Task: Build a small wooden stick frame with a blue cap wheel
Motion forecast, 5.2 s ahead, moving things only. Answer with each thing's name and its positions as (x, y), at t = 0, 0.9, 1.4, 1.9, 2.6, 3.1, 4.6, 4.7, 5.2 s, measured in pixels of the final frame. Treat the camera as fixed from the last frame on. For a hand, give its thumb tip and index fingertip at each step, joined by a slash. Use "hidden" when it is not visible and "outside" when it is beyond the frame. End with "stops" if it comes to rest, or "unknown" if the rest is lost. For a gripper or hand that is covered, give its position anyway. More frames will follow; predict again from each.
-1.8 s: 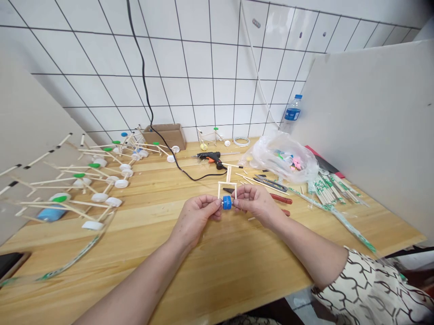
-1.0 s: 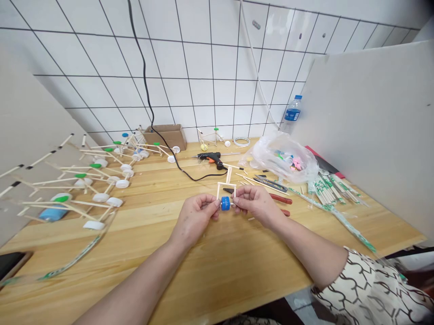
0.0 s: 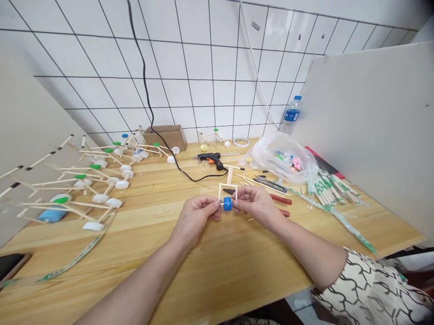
wooden stick frame with blue cap wheel: (229, 190) (228, 191) (225, 192) (220, 189) (219, 187) (218, 185) (221, 187) stops
left hand: (225, 202)/(224, 206) (225, 201)/(223, 205) (223, 201)/(219, 204) (221, 199)/(216, 202) (221, 199)/(217, 201) (220, 199)/(217, 202) (225, 201)/(221, 204) (225, 200)/(221, 204) (228, 206)/(223, 193)
right hand: (231, 205)/(235, 201) (230, 206)/(234, 203) (230, 200)/(230, 205) (231, 202)/(228, 201) (230, 201)/(229, 198) (231, 197)/(229, 199) (230, 190)/(231, 203) stops

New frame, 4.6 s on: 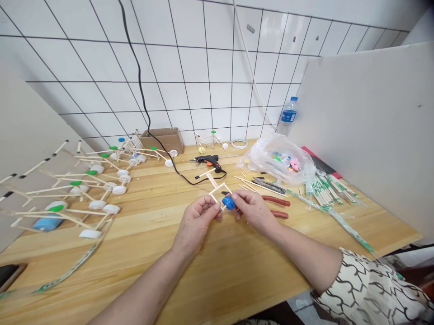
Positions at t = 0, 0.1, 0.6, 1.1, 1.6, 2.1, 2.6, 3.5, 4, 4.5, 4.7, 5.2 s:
wooden stick frame with blue cap wheel: (219, 190) (218, 191) (217, 193) (214, 200) (213, 206) (211, 207) stops
left hand: (223, 204)/(219, 208) (223, 204)/(219, 208) (226, 210)/(222, 197) (222, 225)/(225, 196) (221, 226)/(224, 212) (222, 226)/(222, 202) (222, 227)/(222, 203) (220, 227)/(220, 199) (221, 225)/(220, 198) stops
right hand: (228, 194)/(229, 206) (227, 193)/(229, 207) (230, 194)/(229, 208) (226, 200)/(231, 217) (226, 204)/(230, 220) (228, 201)/(230, 218) (228, 202)/(229, 219) (230, 208)/(220, 214) (228, 205)/(226, 217) (228, 204)/(225, 216) (228, 204)/(226, 218) (228, 203)/(229, 218)

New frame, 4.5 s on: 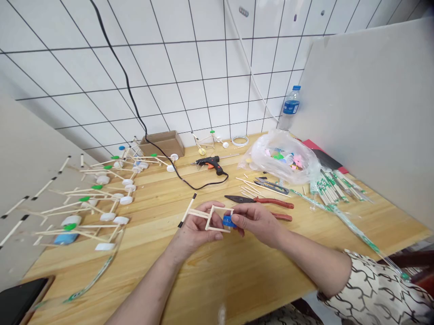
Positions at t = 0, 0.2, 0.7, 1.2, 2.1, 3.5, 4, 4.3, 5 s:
right hand: (230, 217)/(228, 226) (230, 217)/(230, 228) (230, 216)/(232, 228) (230, 218)/(229, 227) (230, 218)/(230, 228) (230, 226)/(225, 221) stops

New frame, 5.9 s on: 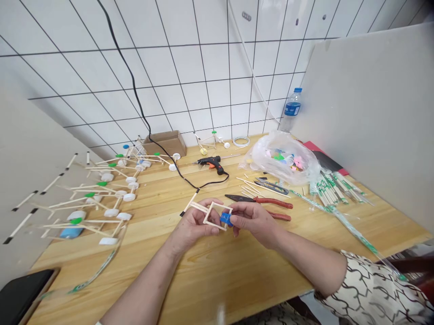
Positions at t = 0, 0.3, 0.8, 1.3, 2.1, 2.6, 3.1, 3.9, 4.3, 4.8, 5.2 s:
left hand: (221, 231)/(221, 207) (220, 232)/(221, 206) (219, 232)/(220, 205) (222, 232)/(222, 206) (222, 233)/(223, 205) (221, 232)/(223, 204) (218, 234)/(220, 206) (219, 240)/(222, 210) (219, 240)/(222, 209) (220, 241)/(223, 210) (214, 239)/(219, 208)
right hand: (229, 220)/(224, 219) (228, 219)/(224, 219) (229, 220)/(223, 211) (222, 240)/(223, 206) (224, 231)/(222, 211) (224, 230)/(222, 211) (225, 235)/(223, 205) (229, 215)/(232, 216) (229, 215)/(232, 217) (228, 215)/(232, 218) (236, 204)/(235, 209)

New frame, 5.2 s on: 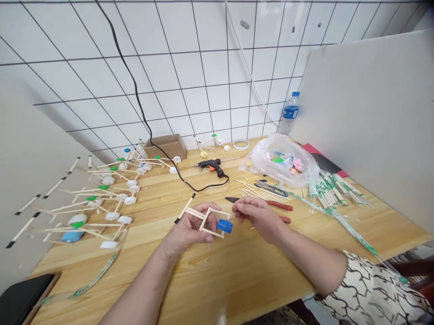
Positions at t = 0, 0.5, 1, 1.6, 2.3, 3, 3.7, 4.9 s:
wooden stick frame with blue cap wheel: (207, 219) (210, 221) (212, 223) (205, 218) (181, 212) (178, 210) (170, 209) (174, 206)
black hot glue gun: (212, 165) (212, 165) (212, 165) (212, 165) (212, 165) (210, 163) (207, 153) (241, 196)
left hand: (215, 242)/(219, 211) (218, 245)/(223, 215) (220, 246)/(225, 215) (213, 241)/(217, 211) (190, 236)/(196, 204) (185, 233)/(192, 202) (178, 232)/(185, 199) (184, 224)/(188, 197)
right hand: (236, 206)/(236, 212) (230, 218)/(231, 218) (228, 223)/(233, 223) (234, 207)/(234, 212) (228, 204)/(228, 203) (211, 169)/(216, 168) (214, 164)/(215, 162) (243, 214)/(237, 208)

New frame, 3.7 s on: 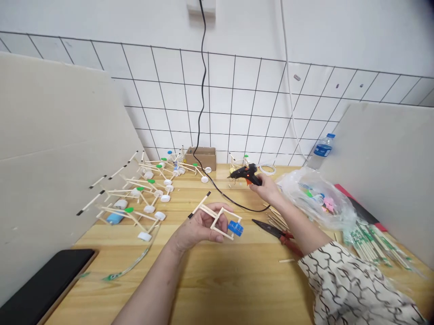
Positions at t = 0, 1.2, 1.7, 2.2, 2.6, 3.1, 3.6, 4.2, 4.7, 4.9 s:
wooden stick frame with blue cap wheel: (218, 218) (219, 217) (218, 216) (219, 217) (219, 217) (218, 217) (219, 217) (217, 214) (214, 209) (215, 211)
black hot glue gun: (247, 173) (283, 224) (281, 227) (282, 226) (280, 226) (281, 226) (281, 225) (282, 226) (283, 232) (278, 236)
left hand: (227, 244)/(231, 213) (227, 237)/(230, 211) (227, 237)/(231, 211) (227, 237)/(231, 211) (226, 237)/(230, 211) (227, 237)/(231, 211) (227, 237)/(231, 211) (225, 234)/(229, 209) (225, 225)/(225, 202) (227, 229)/(227, 203)
right hand: (250, 185)/(251, 183) (283, 243)/(275, 235) (282, 244)/(276, 242) (282, 244)/(279, 244) (282, 244)/(279, 245) (282, 244)/(279, 245) (283, 243)/(279, 244) (282, 243)/(278, 245) (283, 249)/(277, 247) (280, 254)/(268, 240)

